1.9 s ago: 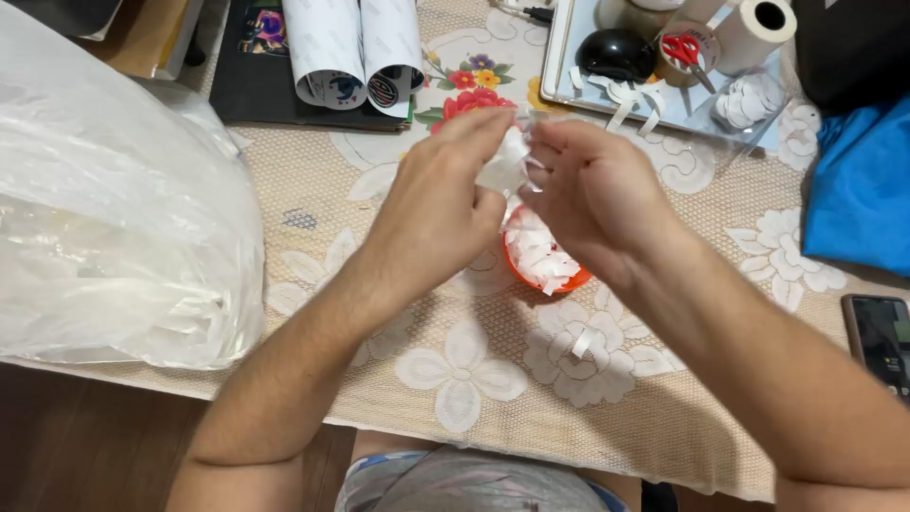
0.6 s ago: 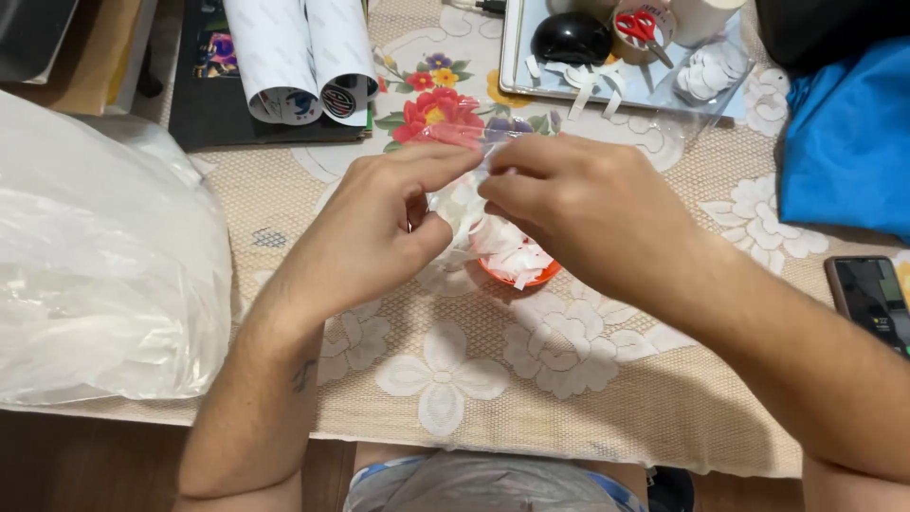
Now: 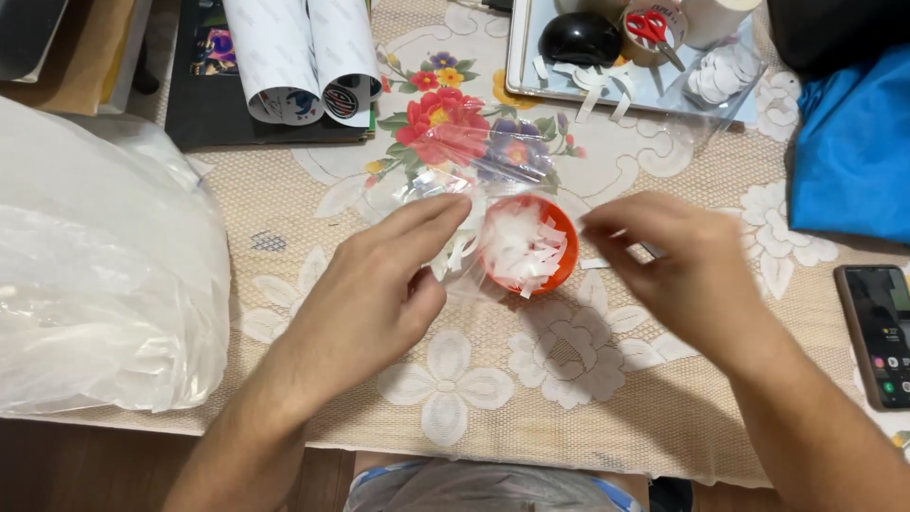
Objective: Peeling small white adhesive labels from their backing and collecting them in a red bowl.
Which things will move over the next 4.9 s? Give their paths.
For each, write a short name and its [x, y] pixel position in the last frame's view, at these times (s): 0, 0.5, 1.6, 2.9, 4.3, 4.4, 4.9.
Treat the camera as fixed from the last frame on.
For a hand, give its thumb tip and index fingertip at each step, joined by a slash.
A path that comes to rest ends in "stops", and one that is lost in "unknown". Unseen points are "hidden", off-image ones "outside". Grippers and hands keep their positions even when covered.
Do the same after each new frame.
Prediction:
bunch of white backing strips: hidden hidden hidden [537, 243] [496, 231] [493, 231] hidden
left hand: [419, 273]/[468, 200] [421, 294]/[462, 230] [446, 294]/[479, 221] [409, 260]/[433, 188] [428, 274]/[458, 201] stops
right hand: [587, 241]/[583, 232] [520, 267]/[507, 259] [501, 264]/[478, 242] [546, 249]/[540, 236] [498, 239]/[477, 225] [499, 238]/[478, 214] [484, 254]/[466, 231]

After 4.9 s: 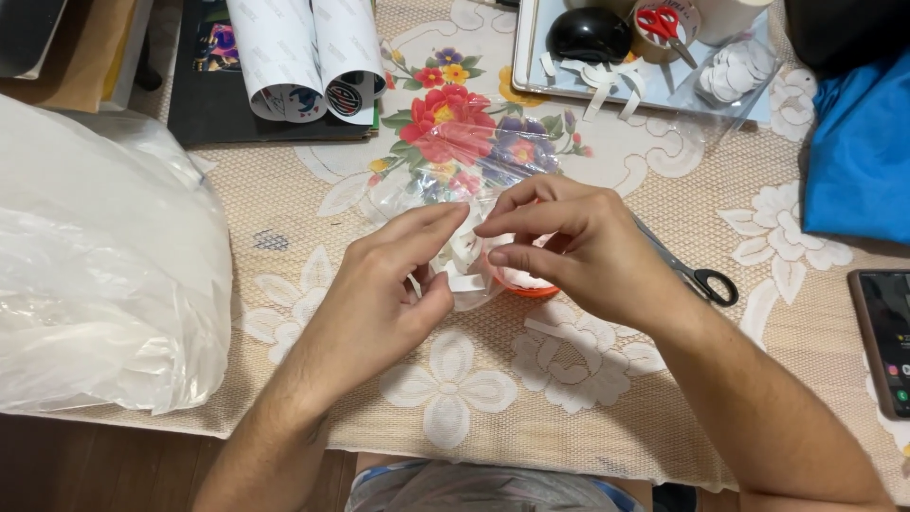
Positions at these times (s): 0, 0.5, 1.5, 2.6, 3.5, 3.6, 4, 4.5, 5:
small white backing strip: [543, 327] [542, 325] [486, 263] hidden hidden hidden hidden hidden hidden
clump of white label strips: hidden hidden hidden hidden [530, 242] [533, 247] [539, 226] [558, 239] [566, 249]
left hand: [440, 279]/[471, 207] [419, 263]/[447, 196] [437, 293]/[469, 224] [404, 257]/[426, 183] [498, 245]/[484, 191] [525, 244]/[510, 202] [547, 246]/[559, 238] [573, 252]/[576, 230] [590, 279]/[582, 259]
right hand: [491, 259]/[473, 235] [547, 357]/[555, 340] [508, 279]/[501, 267] [540, 236]/[539, 238] [549, 230]/[549, 227] [555, 234]/[555, 237] [557, 236]/[571, 223] [603, 263]/[615, 260] [585, 268]/[585, 250]

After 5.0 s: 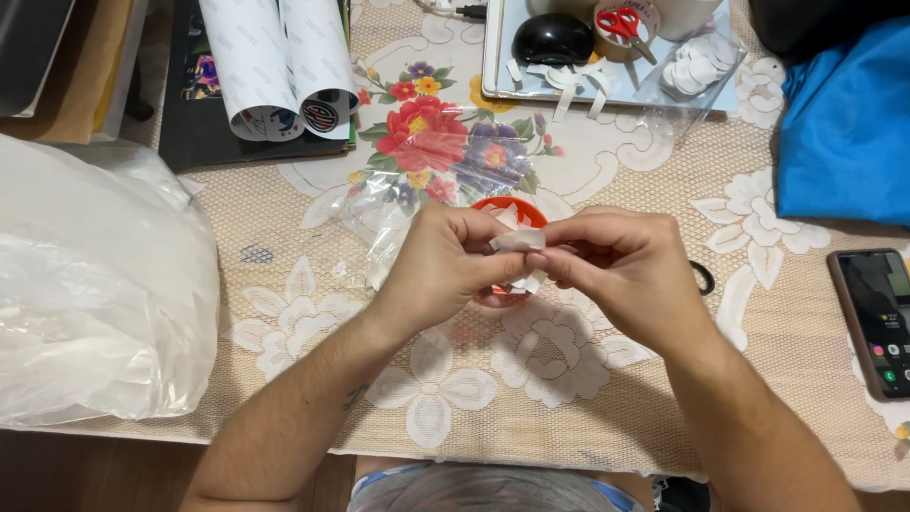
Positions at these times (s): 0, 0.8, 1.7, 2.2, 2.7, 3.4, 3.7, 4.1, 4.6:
clear plastic bag of paper scraps: [384, 223] [384, 223] [384, 223] [382, 227] [342, 228] [327, 228] [341, 258] [318, 305] [269, 234]
clump of white label strips: [518, 242] [539, 254] [553, 250] hidden hidden hidden hidden hidden hidden
left hand: [540, 269]/[535, 251] [538, 245]/[546, 231] [513, 281]/[516, 250] [444, 277]/[480, 254] [338, 191]/[400, 142] [354, 178]/[408, 138] [379, 206]/[436, 163] [398, 227]/[453, 202] [431, 221]/[489, 184]
right hand: [536, 258]/[534, 241] [541, 248]/[541, 232] [558, 235]/[556, 228] [478, 281]/[465, 283] [472, 227]/[472, 215] [491, 331]/[484, 325] [471, 348]/[465, 335] [483, 269]/[443, 280] [436, 232]/[400, 196]

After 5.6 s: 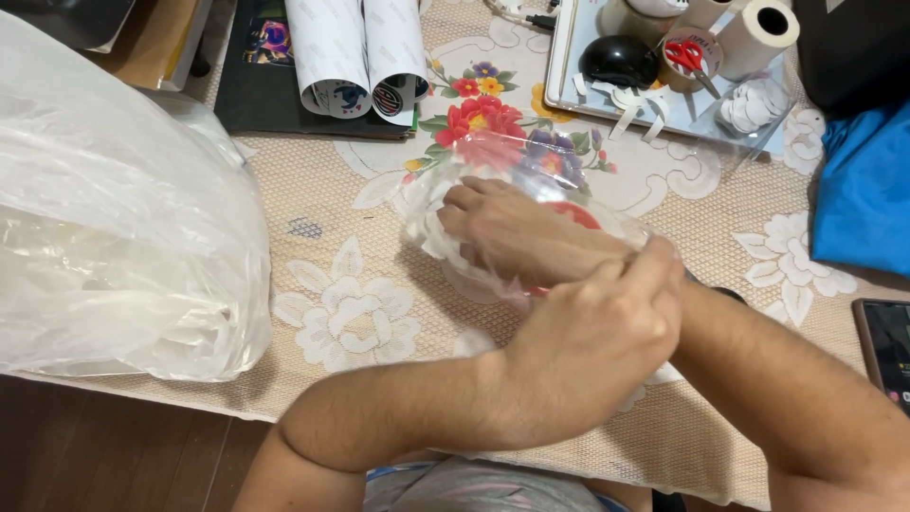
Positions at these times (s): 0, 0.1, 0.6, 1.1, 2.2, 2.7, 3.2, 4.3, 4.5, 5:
clear plastic bag of paper scraps: [491, 235] [491, 230] [500, 205] [505, 188] [491, 199] [482, 201] [487, 193] [458, 192] [453, 190] [462, 195]
small white backing strip: hidden hidden hidden hidden [554, 227] [554, 228] [581, 246] hidden hidden [534, 127]
left hand: [614, 318]/[645, 303] [637, 314]/[657, 309] [465, 157]/[524, 107] [456, 147]/[516, 90] [444, 151]/[496, 101] [424, 148]/[475, 94] [435, 147]/[489, 95] [398, 147]/[448, 78] [397, 147]/[450, 82] [424, 138]/[466, 92]
right hand: [472, 240]/[447, 236] [470, 242]/[457, 232] [516, 182]/[494, 198] [549, 259]/[551, 259] [557, 240]/[540, 240] [574, 232]/[561, 219] [609, 245]/[592, 218] [478, 211]/[499, 176] [484, 204]/[484, 180] [546, 112]/[572, 82]

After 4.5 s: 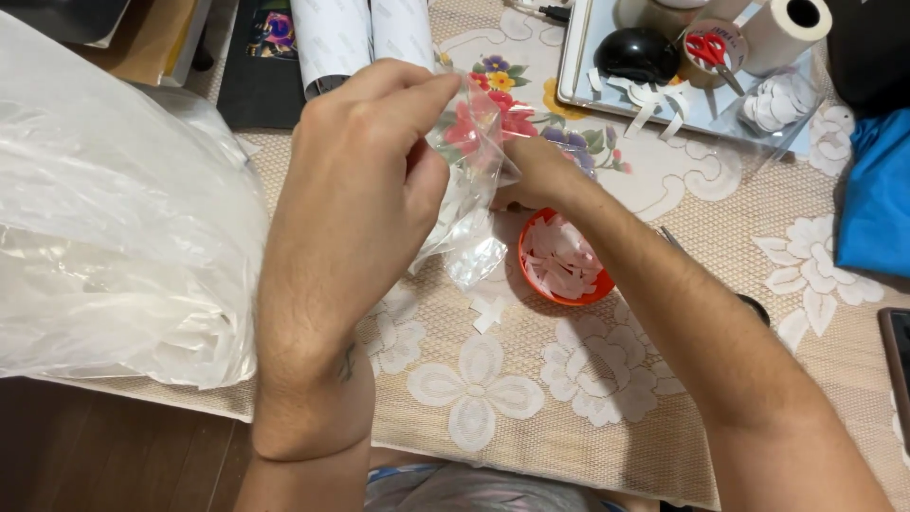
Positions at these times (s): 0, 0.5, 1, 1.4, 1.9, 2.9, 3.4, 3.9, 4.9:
clear plastic bag of paper scraps: [469, 199] [484, 201] [475, 229] [476, 218] [479, 204] [481, 240] [493, 207] [491, 215] [436, 219]
left hand: [411, 154]/[468, 83] [439, 144]/[486, 94] [443, 150]/[487, 119] [428, 152]/[488, 102] [428, 152]/[481, 88] [469, 182]/[530, 134] [452, 171]/[510, 116] [459, 179]/[517, 124] [654, 219]/[650, 135]
right hand: [497, 204]/[497, 179] [569, 114]/[599, 83] [459, 151]/[472, 173] [490, 176]/[502, 195] [490, 328]/[483, 302] [521, 166]/[508, 183] [576, 229]/[585, 217] [567, 242]/[568, 254] [708, 250]/[706, 240]

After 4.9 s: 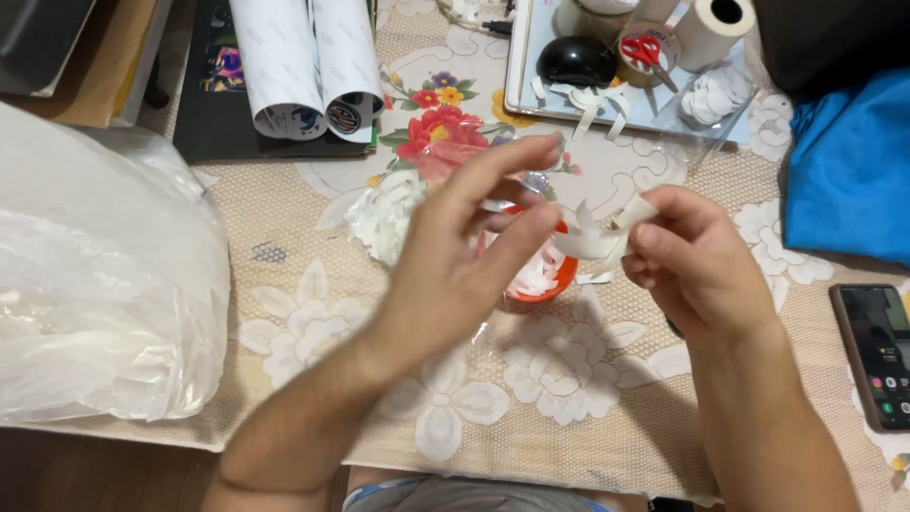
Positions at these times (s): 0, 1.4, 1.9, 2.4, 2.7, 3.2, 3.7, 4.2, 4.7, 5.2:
handful of white label strips: [604, 239] [549, 340] [548, 344] [550, 336] [554, 337] [554, 349] [557, 342] [557, 351] [565, 361] [585, 324]
left hand: [554, 210]/[554, 133] [568, 333]/[569, 338] [569, 352]/[559, 347] [550, 334]/[566, 324] [544, 336]/[563, 315] [556, 348]/[576, 336] [549, 358]/[565, 313] [555, 363]/[557, 298] [561, 368]/[564, 287] [546, 368]/[564, 337]
right hand: [637, 237]/[637, 227] [577, 324]/[586, 316] [566, 349]/[565, 330] [588, 320]/[586, 320] [574, 335]/[576, 329] [565, 334]/[568, 320] [568, 340]/[574, 312] [560, 356]/[558, 332] [551, 368]/[542, 352] [584, 315]/[576, 306]

